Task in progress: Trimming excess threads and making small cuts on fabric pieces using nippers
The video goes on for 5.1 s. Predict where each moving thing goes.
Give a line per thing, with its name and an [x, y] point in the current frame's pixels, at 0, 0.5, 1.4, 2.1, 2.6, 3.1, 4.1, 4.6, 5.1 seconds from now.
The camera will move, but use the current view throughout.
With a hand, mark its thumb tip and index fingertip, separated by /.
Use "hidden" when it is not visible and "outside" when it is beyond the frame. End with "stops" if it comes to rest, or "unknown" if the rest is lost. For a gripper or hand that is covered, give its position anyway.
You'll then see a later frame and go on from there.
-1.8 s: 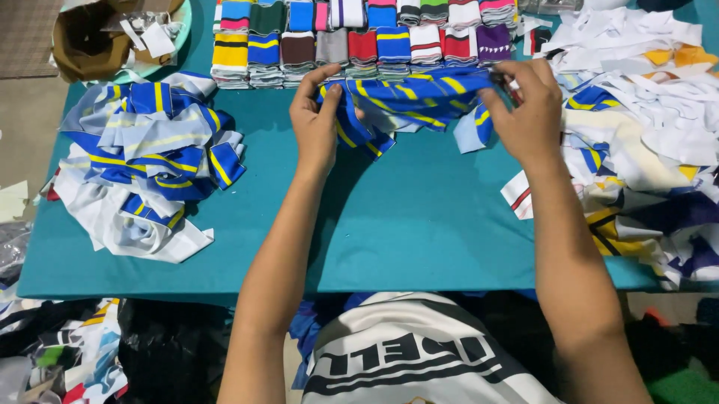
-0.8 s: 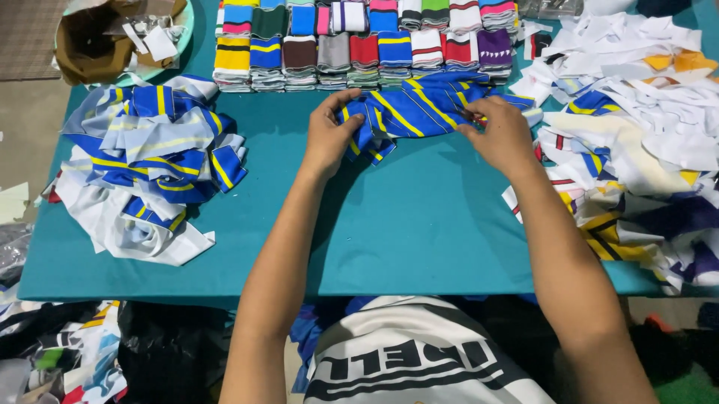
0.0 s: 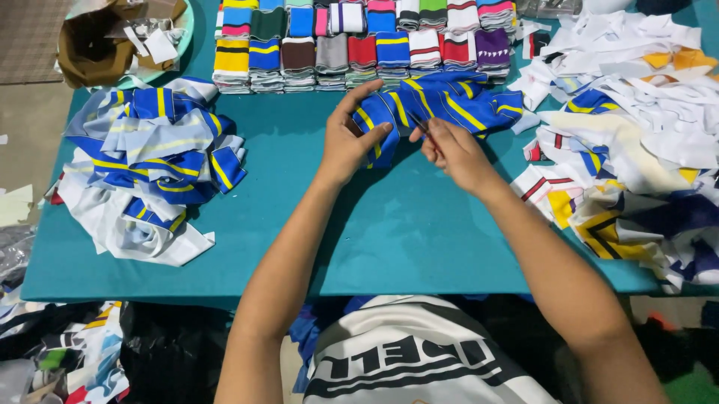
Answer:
blue fabric piece with yellow stripes: [436, 107] [440, 110] [440, 109] [440, 109] [440, 109] [438, 109] [431, 125] [426, 119] [431, 103]
red-handled thread nippers: [425, 131] [418, 145] [421, 141] [422, 141] [422, 141] [421, 137] [472, 119] [469, 121] [446, 126]
left hand: [391, 127]/[378, 79] [408, 136]/[395, 85] [419, 144]/[405, 89] [418, 150]/[406, 88] [418, 156]/[409, 89] [417, 151]/[407, 88] [393, 128]/[394, 102] [365, 114]/[379, 98] [389, 119]/[378, 79]
right hand: [434, 120]/[415, 140] [419, 128]/[413, 146] [421, 122]/[420, 152] [421, 119]/[421, 151] [422, 120]/[421, 154] [423, 118]/[420, 152] [451, 128]/[462, 112] [462, 129]/[462, 110] [425, 121]/[427, 106]

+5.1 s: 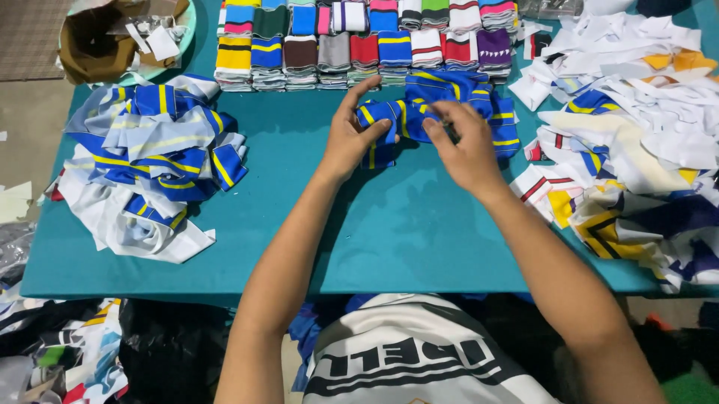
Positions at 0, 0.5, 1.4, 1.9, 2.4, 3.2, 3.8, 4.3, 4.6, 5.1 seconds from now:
red-handled thread nippers: [447, 126] [415, 144] [413, 140] [415, 140] [416, 141] [419, 141] [421, 140] [420, 139] [453, 123] [537, 98]
left hand: [391, 119]/[380, 78] [398, 126]/[382, 75] [395, 114]/[392, 90] [409, 128]/[396, 86] [409, 129]/[393, 82] [416, 140]/[397, 82] [418, 147]/[401, 82] [413, 145]/[398, 80] [371, 105]/[372, 86] [353, 96]/[343, 60]
right hand: [426, 121]/[429, 106] [417, 126]/[408, 151] [416, 127]/[408, 149] [416, 127]/[411, 154] [417, 124]/[412, 152] [421, 125]/[414, 149] [421, 122]/[418, 149] [418, 122]/[419, 150] [428, 135]/[448, 112] [518, 87]/[523, 96]

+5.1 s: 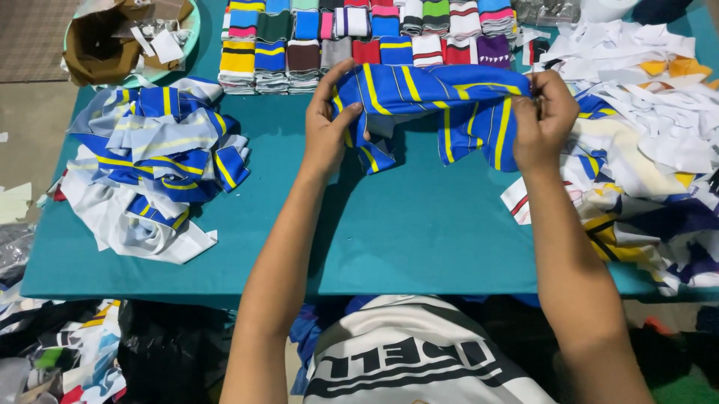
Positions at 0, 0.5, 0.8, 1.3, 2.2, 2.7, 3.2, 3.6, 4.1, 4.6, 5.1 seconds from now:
blue fabric piece with yellow stripes: [433, 95] [432, 127] [415, 124] [438, 117] [441, 113] [444, 113] [445, 114] [446, 113] [446, 113] [446, 113] [426, 118]
red-handled thread nippers: [538, 104] [541, 86] [484, 132] [550, 93] [424, 148] [428, 144] [429, 144] [432, 144] [433, 145] [435, 145] [472, 131]
left hand: [357, 101]/[347, 66] [342, 93]/[349, 80] [318, 95]/[317, 78] [376, 113]/[376, 88] [400, 129]/[385, 79] [419, 142]/[399, 86] [419, 144]/[399, 87] [425, 148]/[404, 91] [429, 155]/[411, 90] [428, 153]/[410, 90] [350, 102]/[350, 79]
right hand: [520, 94]/[524, 102] [511, 99]/[525, 93] [469, 156]/[477, 145] [527, 85]/[536, 73] [422, 132]/[423, 153] [427, 125]/[423, 153] [428, 124]/[424, 154] [427, 120]/[424, 149] [430, 121]/[428, 151] [432, 120]/[424, 150] [458, 134]/[468, 125]

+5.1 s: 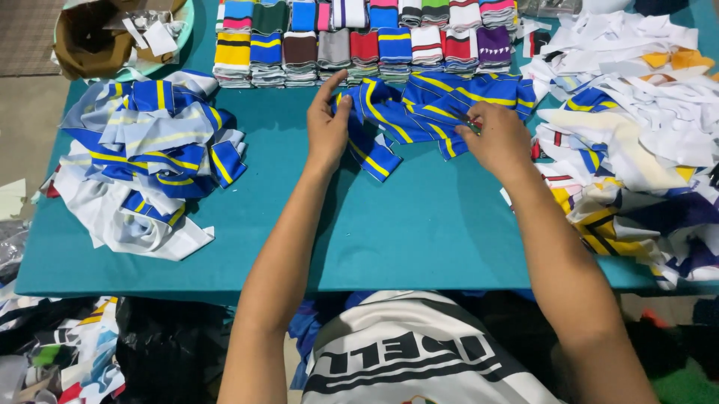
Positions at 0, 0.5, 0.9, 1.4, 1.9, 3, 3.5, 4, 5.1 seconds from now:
blue fabric piece with yellow stripes: [425, 112] [431, 129] [424, 127] [421, 129] [422, 130] [420, 123] [428, 114] [433, 108] [437, 111]
red-handled thread nippers: [472, 125] [515, 85] [481, 101] [465, 110] [459, 114] [465, 111] [499, 91] [426, 131] [418, 136]
left hand: [347, 95]/[347, 72] [382, 113]/[387, 92] [362, 106]/[376, 88] [374, 110]/[388, 96] [384, 120]/[392, 103] [367, 106]/[387, 94] [380, 113]/[379, 84] [393, 118]/[375, 69] [407, 135]/[386, 81]
right hand: [457, 128]/[468, 119] [500, 75]/[498, 77] [468, 100]/[471, 99] [444, 115]/[458, 105] [450, 125]/[455, 110] [447, 104]/[451, 108] [480, 88]/[489, 88] [430, 123]/[411, 140] [420, 126]/[417, 152]

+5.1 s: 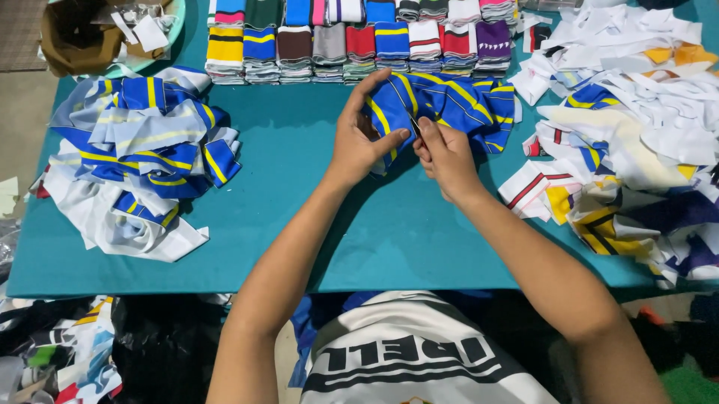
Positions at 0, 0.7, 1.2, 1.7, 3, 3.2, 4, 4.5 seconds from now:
blue fabric piece with yellow stripes: [438, 107] [443, 107] [444, 106] [443, 106] [414, 110] [405, 87] [434, 99] [432, 118]
red-handled thread nippers: [418, 131] [424, 133] [428, 139] [427, 138] [475, 112] [513, 75] [601, 73] [487, 110]
left hand: [407, 131]/[386, 75] [415, 140]/[400, 79] [422, 147]/[409, 83] [419, 146]/[407, 81] [330, 79]/[336, 60] [323, 76]/[320, 41] [303, 70]/[303, 55] [354, 109]/[363, 91]
right hand: [421, 121]/[417, 148] [425, 120]/[426, 143] [430, 116]/[429, 143] [430, 117]/[429, 145] [469, 120]/[474, 107] [494, 80]/[492, 67] [585, 79]/[586, 70] [482, 116]/[478, 105]

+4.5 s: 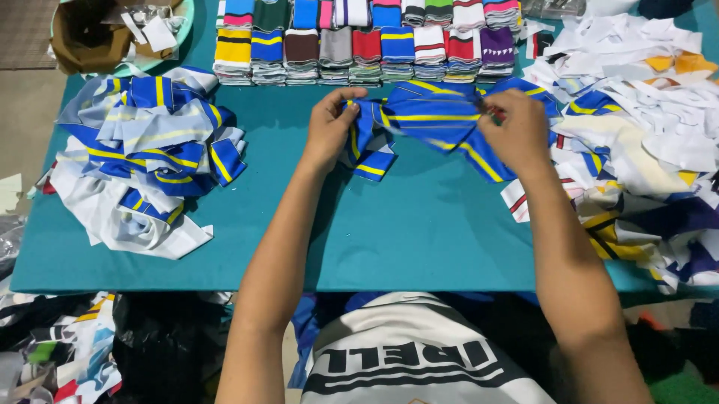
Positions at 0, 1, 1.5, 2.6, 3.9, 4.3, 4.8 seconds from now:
blue fabric piece with yellow stripes: [436, 118] [436, 106] [449, 115] [433, 107] [454, 117] [459, 117] [460, 117]
red-handled thread nippers: [490, 111] [495, 93] [418, 148] [482, 99] [417, 133] [415, 141] [417, 130]
left hand: [358, 109]/[367, 91] [368, 111]/[378, 100] [388, 117]/[401, 104] [350, 104]/[355, 90] [393, 109]/[386, 80] [393, 112]/[382, 73] [400, 116]/[388, 75]
right hand: [485, 117]/[481, 106] [491, 90]/[486, 85] [401, 144]/[401, 132] [477, 114]/[480, 91] [421, 114]/[416, 134] [416, 116]/[412, 144] [421, 108]/[415, 134]

